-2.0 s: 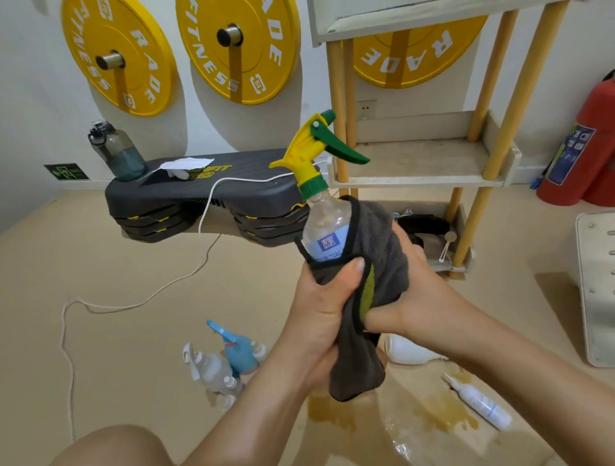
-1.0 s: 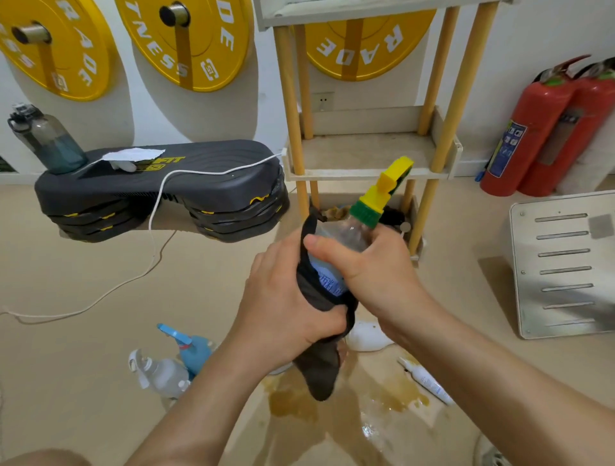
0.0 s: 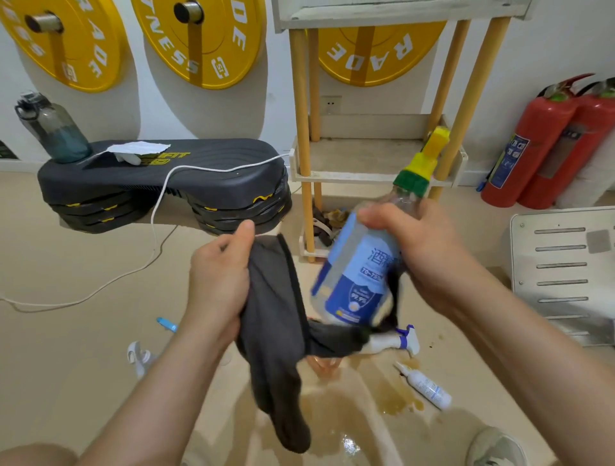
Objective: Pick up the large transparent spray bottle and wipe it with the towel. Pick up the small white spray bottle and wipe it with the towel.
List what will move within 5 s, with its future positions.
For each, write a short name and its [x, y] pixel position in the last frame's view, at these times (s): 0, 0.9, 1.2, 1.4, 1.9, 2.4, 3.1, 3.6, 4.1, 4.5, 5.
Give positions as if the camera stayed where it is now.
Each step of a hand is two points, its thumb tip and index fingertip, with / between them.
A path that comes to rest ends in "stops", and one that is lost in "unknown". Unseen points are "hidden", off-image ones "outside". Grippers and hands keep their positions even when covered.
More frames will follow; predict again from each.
large transparent spray bottle with yellow-green trigger: [371, 250] [345, 281] [385, 231] [368, 262] [316, 301] [272, 319] [213, 370] [201, 379] [204, 372] stops
gray and green towel: [279, 331] [341, 402] [331, 360] [324, 314] [259, 399] [211, 420] [216, 430] [206, 424] [221, 374] [302, 392] [382, 457]
left hand: [248, 215]/[257, 253] [314, 260]/[350, 268] [313, 262]/[330, 266] [318, 261]/[338, 265] [281, 274]/[294, 254] [246, 335]/[242, 319] [203, 431]/[204, 429] [196, 423]/[200, 406] [208, 352]/[219, 364] [281, 354]/[287, 366] [378, 420]/[377, 421]
right hand: [357, 213]/[362, 211] [343, 214]/[340, 214] [396, 176]/[406, 182] [361, 206]/[364, 208] [302, 248]/[303, 249] [247, 268]/[248, 281] [206, 362]/[215, 360] [194, 385]/[197, 373] [229, 361]/[219, 366] [308, 338]/[303, 351] [363, 367]/[375, 385]

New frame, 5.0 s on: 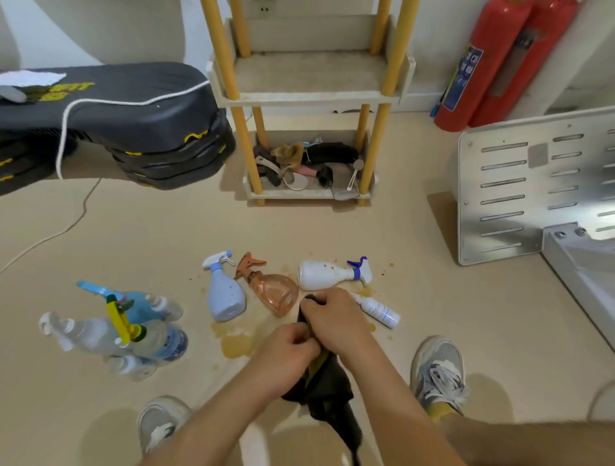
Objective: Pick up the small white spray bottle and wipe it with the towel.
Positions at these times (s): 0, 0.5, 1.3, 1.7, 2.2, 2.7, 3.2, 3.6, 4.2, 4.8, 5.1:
gray and green towel: [325, 384] [310, 342] [298, 326] [255, 278] [169, 265] [214, 216] [198, 223] [232, 250] [223, 220] [203, 271] [201, 220]
small white spray bottle: [378, 310] [372, 308] [314, 271] [262, 194] [203, 120] [194, 113] [205, 118] [238, 163] [247, 162] [230, 193] [252, 175]
left hand: [319, 351]/[321, 352] [290, 320]/[304, 322] [288, 312]/[296, 281] [276, 227]/[224, 222] [170, 119]/[201, 170] [171, 120]/[199, 133] [139, 86]/[194, 140] [183, 142]/[200, 139] [201, 171]/[225, 122] [192, 123]/[207, 160] [150, 117]/[167, 122]
right hand: [305, 303]/[316, 318] [373, 313]/[380, 301] [310, 271]/[306, 263] [257, 228]/[239, 207] [168, 131]/[170, 186] [187, 160]/[182, 155] [187, 117]/[169, 154] [200, 114]/[192, 139] [208, 143]/[205, 136] [197, 199]/[201, 132] [215, 134]/[224, 146]

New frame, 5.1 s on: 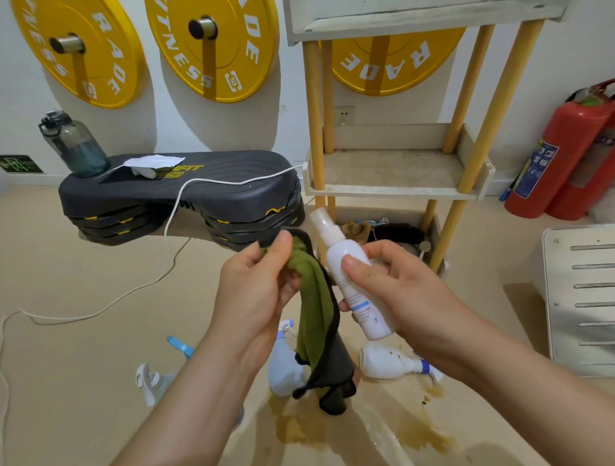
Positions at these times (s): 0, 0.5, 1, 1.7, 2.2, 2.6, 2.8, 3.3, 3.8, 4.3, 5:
gray and green towel: [317, 322] [331, 310] [330, 345] [288, 297] [288, 295] [294, 300] [289, 323] [318, 356] [355, 363] [380, 355] [361, 333]
small white spray bottle: [353, 277] [359, 291] [343, 309] [300, 293] [295, 301] [305, 308] [306, 305] [292, 276] [281, 244] [244, 234] [312, 261]
left hand: [289, 234]/[302, 239] [338, 244]/[341, 252] [340, 250]/[360, 265] [276, 220]/[262, 206] [270, 225]/[245, 207] [282, 230]/[259, 208] [286, 230]/[285, 240] [316, 271]/[321, 278] [303, 231]/[298, 239] [241, 209]/[242, 205] [341, 267]/[319, 242]
right hand: [342, 255]/[341, 258] [346, 256]/[336, 267] [327, 308]/[315, 294] [285, 316]/[295, 307] [287, 313]/[303, 307] [290, 325]/[304, 310] [318, 284]/[290, 326] [302, 313]/[317, 318] [314, 277]/[303, 298] [365, 287]/[316, 271] [349, 239]/[334, 252]

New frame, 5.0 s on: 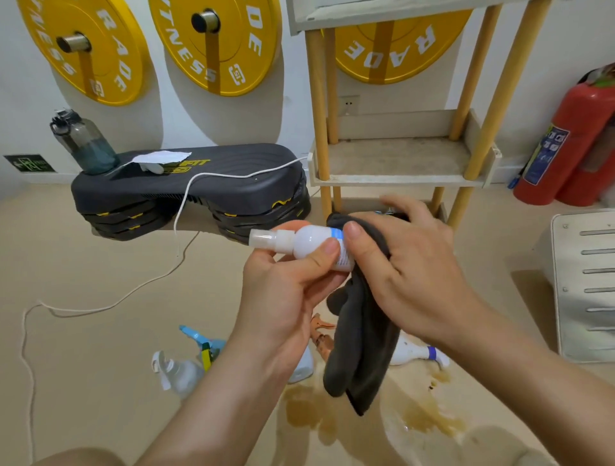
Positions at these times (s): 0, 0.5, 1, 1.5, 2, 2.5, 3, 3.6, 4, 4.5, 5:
gray and green towel: [365, 312] [396, 321] [377, 332] [406, 280] [419, 340] [426, 357] [403, 368] [409, 331] [419, 384] [409, 343] [400, 315]
small white spray bottle: [317, 244] [362, 235] [327, 250] [343, 255] [390, 304] [351, 299] [354, 280] [364, 281] [359, 307] [369, 293] [370, 275]
left hand: [345, 249]/[323, 226] [330, 215]/[330, 217] [326, 229]/[335, 231] [331, 230]/[354, 232] [390, 310]/[384, 293] [338, 261]/[350, 284] [319, 238]/[341, 289] [353, 273]/[363, 265] [354, 270]/[362, 309] [375, 300]/[358, 271] [360, 264]/[363, 292]
right hand: [352, 222]/[339, 236] [417, 194]/[401, 231] [375, 226]/[358, 261] [438, 151]/[394, 155] [368, 235]/[400, 276] [360, 251]/[380, 278] [379, 222]/[391, 264] [385, 226]/[397, 271] [376, 242]/[394, 283] [405, 226]/[395, 269] [461, 201]/[430, 210]

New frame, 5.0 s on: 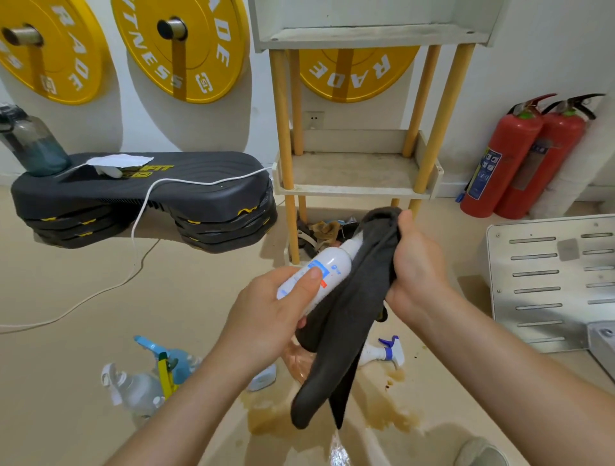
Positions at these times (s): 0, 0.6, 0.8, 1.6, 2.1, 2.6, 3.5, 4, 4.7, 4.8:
gray and green towel: [351, 312] [313, 339] [312, 375] [305, 369] [334, 358] [306, 342] [327, 361] [348, 382] [317, 384] [320, 384]
small white spray bottle: [322, 274] [297, 249] [315, 254] [283, 257] [266, 261] [252, 263] [281, 280] [291, 301] [287, 310] [284, 308]
left hand: [312, 264]/[316, 290] [298, 260]/[309, 249] [341, 289]/[320, 240] [306, 268]/[281, 219] [292, 239]/[269, 240] [276, 238]/[294, 251] [310, 251]/[300, 261] [310, 287]/[291, 296] [296, 284]/[285, 301] [288, 280]/[278, 301]
right hand: [402, 209]/[377, 217] [314, 261]/[291, 258] [313, 253]/[306, 251] [312, 265]/[289, 285] [278, 308]/[278, 263] [298, 310]/[286, 251] [279, 317]/[295, 275] [295, 362]/[293, 291] [286, 347]/[281, 293] [278, 344]/[273, 293]

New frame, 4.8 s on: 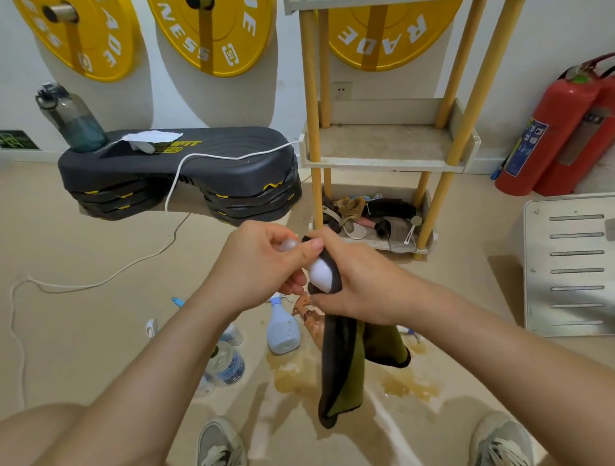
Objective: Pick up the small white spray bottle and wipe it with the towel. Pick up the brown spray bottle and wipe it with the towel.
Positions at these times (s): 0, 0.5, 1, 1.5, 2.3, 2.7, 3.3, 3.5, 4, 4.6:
gray and green towel: [348, 338] [304, 341] [245, 360] [226, 360] [239, 365] [259, 364] [296, 359] [352, 370] [381, 360] [372, 370]
small white spray bottle: [314, 268] [261, 253] [156, 252] [117, 342] [172, 383] [173, 376] [179, 380] stops
left hand: [320, 240]/[309, 261] [228, 250]/[229, 230] [147, 235]/[143, 214] [99, 324]/[97, 338] [163, 378]/[159, 389] [168, 376]/[160, 372] [268, 321]/[291, 293] [352, 306]/[349, 317] [363, 280]/[347, 297] [321, 339]/[320, 355]
right hand: [308, 300]/[304, 253] [284, 220]/[270, 264] [232, 231]/[214, 271] [192, 308]/[208, 323] [256, 336]/[239, 337] [269, 323]/[256, 327] [288, 296]/[268, 295] [350, 296]/[338, 290] [406, 350]/[416, 355] [431, 350]/[426, 358]

